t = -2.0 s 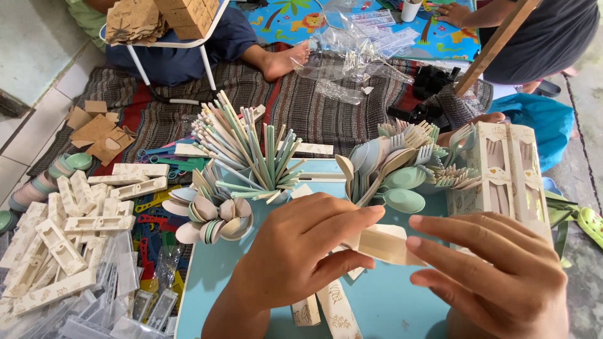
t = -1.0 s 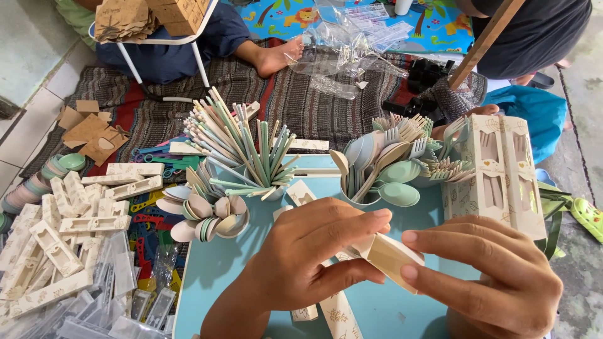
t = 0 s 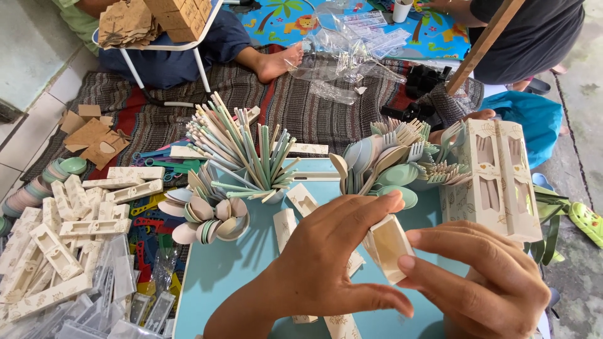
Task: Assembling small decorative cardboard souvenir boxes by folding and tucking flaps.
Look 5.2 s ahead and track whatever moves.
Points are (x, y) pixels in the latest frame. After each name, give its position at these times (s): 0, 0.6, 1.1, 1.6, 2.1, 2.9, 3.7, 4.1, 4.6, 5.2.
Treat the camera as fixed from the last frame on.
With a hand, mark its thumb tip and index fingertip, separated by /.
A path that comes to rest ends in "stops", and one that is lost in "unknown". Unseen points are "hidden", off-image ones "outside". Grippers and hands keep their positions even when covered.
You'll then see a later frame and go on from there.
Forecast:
cream leaf-print window box: (386, 249) (385, 252) (376, 241) (374, 243) (374, 246) (369, 251) (363, 251) (367, 261) (371, 268) (374, 270)
left hand: (408, 315)/(397, 199) (403, 272)/(397, 209) (391, 267)/(371, 177) (397, 300)/(391, 200) (394, 298)/(397, 208) (400, 285)/(392, 229) (387, 259)/(382, 229) (385, 281)/(394, 240) (398, 306)/(403, 240) (397, 311)/(400, 250)
right hand: (413, 292)/(405, 268) (425, 277)/(400, 270) (405, 266)/(394, 258) (401, 272)/(394, 261) (397, 276)/(390, 263) (397, 283)/(376, 266) (411, 338)/(374, 265) outside/(370, 268) (393, 294)/(385, 276) (386, 282)/(388, 277)

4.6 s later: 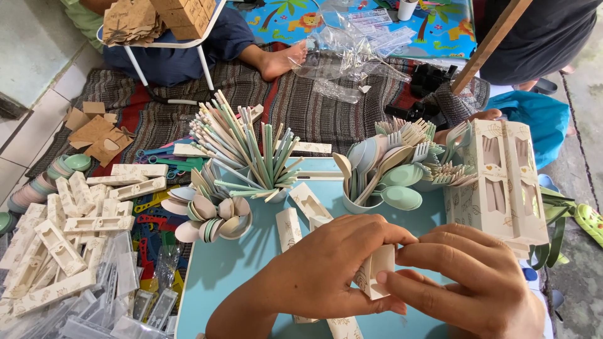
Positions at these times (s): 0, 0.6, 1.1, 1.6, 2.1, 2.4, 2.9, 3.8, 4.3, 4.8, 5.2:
cream leaf-print window box: (376, 271) (379, 273) (379, 276) (396, 250) (413, 231) (408, 228) (403, 234) (409, 240) (403, 240) stops
left hand: (404, 311)/(409, 243) (403, 315)/(405, 253) (401, 324)/(422, 236) (414, 274)/(412, 246) (408, 253)/(413, 236) (401, 247)/(402, 235) (393, 250)/(384, 248) (396, 251)/(381, 256) (392, 254)/(384, 256) (391, 254)/(386, 247) (390, 252)/(379, 210)
right hand: (399, 298)/(390, 279) (391, 285)/(393, 281) (393, 312)/(391, 288) (423, 297)/(403, 262) (416, 258)/(408, 250) (421, 251)/(407, 248) (427, 258)/(410, 257) (436, 338)/(433, 329) (414, 246)/(411, 246) (420, 252)/(417, 250) (415, 268)/(428, 261)

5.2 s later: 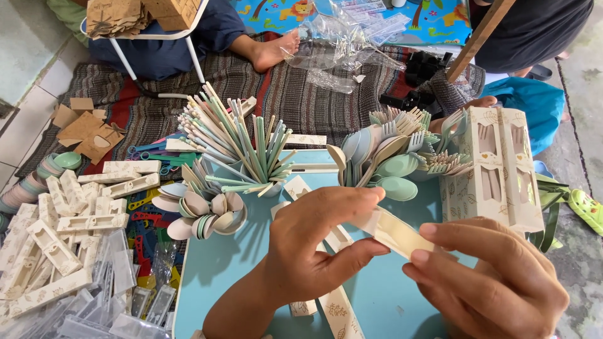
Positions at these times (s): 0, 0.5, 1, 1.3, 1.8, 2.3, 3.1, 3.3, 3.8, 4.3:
cream leaf-print window box: (394, 234) (401, 241) (386, 250) (388, 260) (383, 251) (378, 240) (305, 202) (301, 205) (298, 201) (296, 194)
left hand: (384, 247)/(372, 205) (377, 243)/(388, 199) (360, 248)/(389, 211) (372, 252)/(402, 220) (371, 246)/(391, 216) (401, 284)/(405, 214) (273, 133)/(302, 103) (266, 133)/(290, 101) (261, 130)/(286, 100) (254, 127)/(271, 99)
right hand: (409, 261)/(423, 254) (406, 274)/(430, 257) (405, 282)/(403, 262) (399, 294)/(396, 266) (394, 266)/(391, 266) (408, 266)/(405, 254) (436, 138)/(432, 146) (409, 141)/(402, 136) (398, 137)/(386, 144) (410, 192)/(404, 171)

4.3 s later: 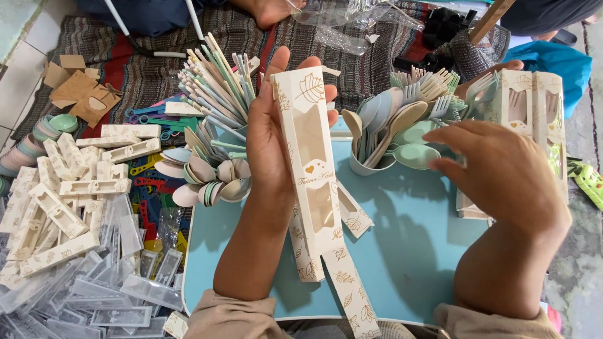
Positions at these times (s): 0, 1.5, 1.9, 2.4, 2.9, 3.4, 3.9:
cream leaf-print window box: (311, 162) (318, 167) (319, 168) (357, 189) (392, 227) (315, 186) (152, 189)
mint green spoon: hidden (392, 164) (396, 164) (526, 146) (417, 187) (314, 167) (138, 181)
left hand: (268, 85)/(286, 52) (278, 89)/(305, 58) (281, 88)/(306, 57) (374, 148)/(397, 122) (410, 154)/(437, 136) (284, 101)/(300, 77) (49, 146)/(24, 103)
right hand: (432, 163)/(428, 140) (431, 151)/(439, 168) (433, 148)/(449, 172) (592, 133)/(574, 147) (470, 132)/(477, 127) (439, 138)/(438, 131) (305, 94)/(299, 93)

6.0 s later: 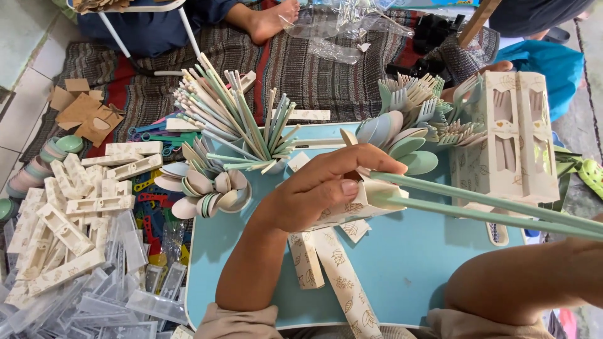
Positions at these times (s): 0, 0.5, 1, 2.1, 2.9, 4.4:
cream leaf-print window box: (347, 207) (349, 217) (358, 220) (358, 209) (324, 180) (316, 178)
mint green spoon: hidden hidden hidden (363, 205) (324, 175) (314, 170)
pair of mint green chopsticks: hidden (494, 221) (489, 202) (363, 203) hidden hidden
left hand: (355, 181)/(399, 169) (370, 194)/(412, 189) (380, 193)/(422, 188) (375, 150)/(407, 131) (295, 119)/(326, 90) (272, 114)/(299, 84)

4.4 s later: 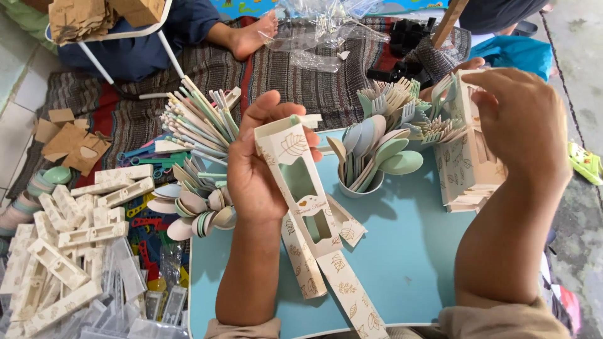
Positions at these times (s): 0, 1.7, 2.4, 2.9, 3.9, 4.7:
cream leaf-print window box: (301, 188) (340, 209) (353, 213) (347, 197) (447, 174) (358, 216)
mint green spoon: (299, 181) hidden hidden (348, 190) (416, 162) (331, 191)
pair of mint green chopsticks: hidden hidden hidden hidden (491, 185) (370, 246)
mint green fork: hidden (489, 160) (459, 156) (495, 159) (462, 227) (471, 213)
left hand: (251, 130)/(275, 99) (341, 167)/(383, 137) (368, 176)/(394, 131) (316, 139)/(335, 99) (341, 141)/(359, 119) (282, 145)/(278, 105)
right hand: (482, 95)/(467, 78) (597, 155)/(555, 130) (518, 112)/(517, 110) (572, 119)/(544, 102) (528, 255)/(552, 205) (353, 257)/(405, 236)

